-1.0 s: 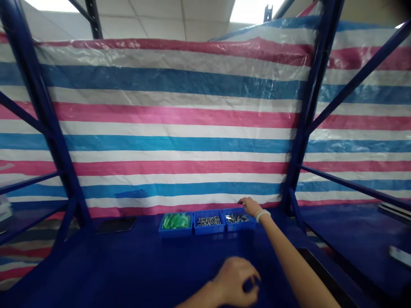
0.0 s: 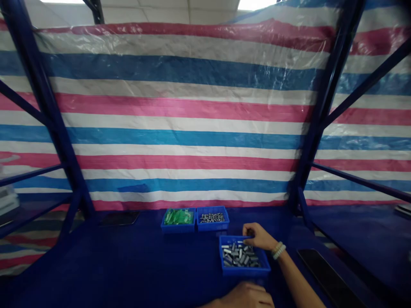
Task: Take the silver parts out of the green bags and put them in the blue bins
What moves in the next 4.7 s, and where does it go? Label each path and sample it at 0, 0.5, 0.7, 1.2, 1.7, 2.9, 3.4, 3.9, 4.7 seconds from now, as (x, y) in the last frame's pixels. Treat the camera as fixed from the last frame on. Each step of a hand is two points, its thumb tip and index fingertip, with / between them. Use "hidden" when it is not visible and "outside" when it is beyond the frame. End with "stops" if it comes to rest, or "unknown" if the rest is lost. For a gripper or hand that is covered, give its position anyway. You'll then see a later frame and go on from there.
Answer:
blue plastic bin: (243, 257) (223, 258) (219, 256) (216, 252) (217, 243) (253, 225) (250, 221) (244, 219) (245, 219)
bunch of long silver parts: (241, 255) (222, 256) (218, 258) (212, 261) (215, 271) stops
right hand: (246, 243)/(246, 241) (231, 237)/(230, 240) (231, 240)/(228, 242) (227, 246)/(228, 255) (229, 248)/(229, 256) (262, 211)/(265, 206) (254, 213)/(253, 208) (247, 224)/(245, 224) (224, 205)/(221, 202)

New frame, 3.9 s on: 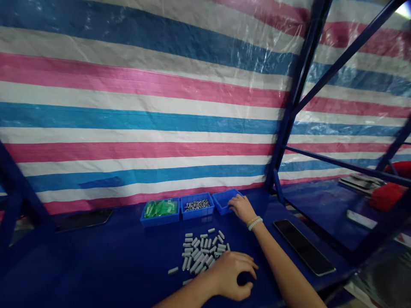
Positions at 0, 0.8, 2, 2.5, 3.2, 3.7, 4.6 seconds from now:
blue plastic bin: (196, 206) (198, 207) (202, 232) (203, 229) (204, 225) (195, 199) (200, 206)
bunch of small silver parts: (196, 205) (198, 205) (201, 231) (202, 239) (200, 248) stops
right hand: (231, 207)/(229, 208) (208, 192)/(205, 190) (212, 216)/(208, 218) (214, 227)/(209, 227) (216, 230)/(214, 235) (207, 191)/(206, 193) (206, 188)/(205, 188)

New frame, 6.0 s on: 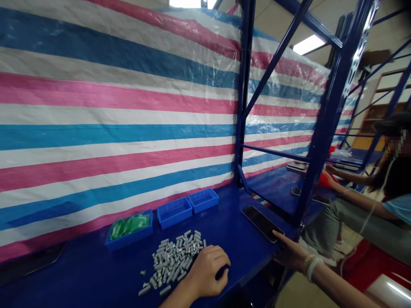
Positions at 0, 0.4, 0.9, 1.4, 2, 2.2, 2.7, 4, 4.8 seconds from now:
smartphone: (263, 223) (263, 223) (263, 223) (263, 223) (263, 223) (263, 223) (259, 222) (230, 298) (234, 300)
bunch of long silver parts: (175, 261) (175, 261) (184, 265) (179, 268) (183, 264) stops
bunch of small silver parts: (175, 256) (175, 256) (186, 258) (179, 262) (183, 258) stops

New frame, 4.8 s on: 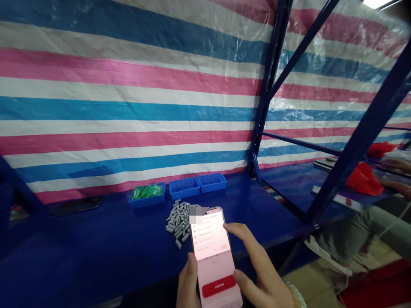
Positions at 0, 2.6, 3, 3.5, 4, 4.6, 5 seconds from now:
blue plastic bin: (147, 196) (147, 196) (147, 196) (147, 196) (147, 196) (145, 198) (138, 208)
smartphone: (215, 258) (210, 259) (221, 235) (258, 211) stops
bunch of green bags: (147, 192) (147, 192) (147, 192) (147, 192) (147, 192) (144, 195) (137, 207)
left hand: (192, 249)/(203, 250) (190, 246)/(199, 243) (205, 233)/(227, 225) (162, 207)/(159, 193) (128, 189)/(125, 195) (135, 192)/(127, 197) (126, 216)/(120, 219)
right hand: (236, 272)/(230, 230) (231, 281)/(230, 229) (225, 266)/(236, 212) (260, 221)/(263, 195) (204, 237)/(204, 209) (174, 260)/(173, 216) (173, 261)/(174, 214)

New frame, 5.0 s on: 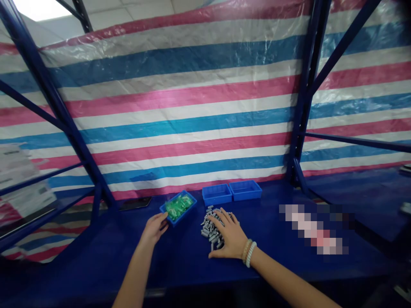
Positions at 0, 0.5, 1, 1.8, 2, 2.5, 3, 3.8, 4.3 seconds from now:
blue plastic bin: (179, 207) (195, 213) (185, 210) (171, 185) (186, 193) stops
bunch of long silver parts: (216, 228) (216, 228) (216, 228) (216, 228) (216, 228) (216, 228) (219, 227) (221, 224) (225, 220)
bunch of small silver parts: (216, 222) (216, 222) (216, 222) (216, 222) (216, 222) (216, 222) (221, 223) (222, 221) (224, 216)
bunch of green bags: (179, 205) (209, 222) (195, 224) (195, 224) (195, 224) (195, 224) (194, 227) (209, 214) (203, 215)
left hand: (170, 212)/(166, 215) (193, 235)/(192, 236) (180, 230)/(180, 231) (161, 190)/(159, 189) (174, 190)/(172, 189) (178, 192)/(177, 191) (189, 261)/(193, 216) (210, 221)/(214, 212) (211, 221)/(212, 207)
right hand: (210, 261)/(209, 216) (213, 262)/(213, 212) (215, 262)/(217, 209) (230, 216)/(227, 207) (231, 212)/(228, 207) (234, 208)/(231, 207) (228, 255)/(224, 208) (222, 220)/(215, 204) (236, 209)/(227, 200)

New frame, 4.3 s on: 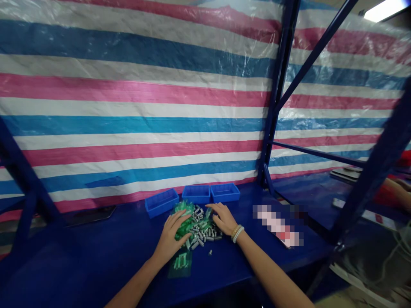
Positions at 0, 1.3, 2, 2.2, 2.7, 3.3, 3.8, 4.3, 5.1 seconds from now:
bunch of green bags: (183, 228) (174, 222) stops
silver cylindrical part: hidden hidden hidden hidden hidden (194, 206) (197, 205) (219, 183) hidden
left hand: (189, 232)/(191, 216) (164, 209)/(172, 208) (176, 208)/(183, 201) (175, 208)/(183, 202) (181, 209)/(189, 201) (192, 208)/(193, 203) (191, 211)/(193, 205) (191, 215)/(197, 213) (191, 214)/(196, 213)
right hand: (215, 216)/(206, 207) (211, 201)/(208, 201) (221, 201)/(213, 196) (221, 201)/(212, 197) (204, 214)/(201, 216) (199, 208)/(197, 207) (196, 208)/(196, 205) (219, 187)/(217, 183) (207, 198)/(205, 196)

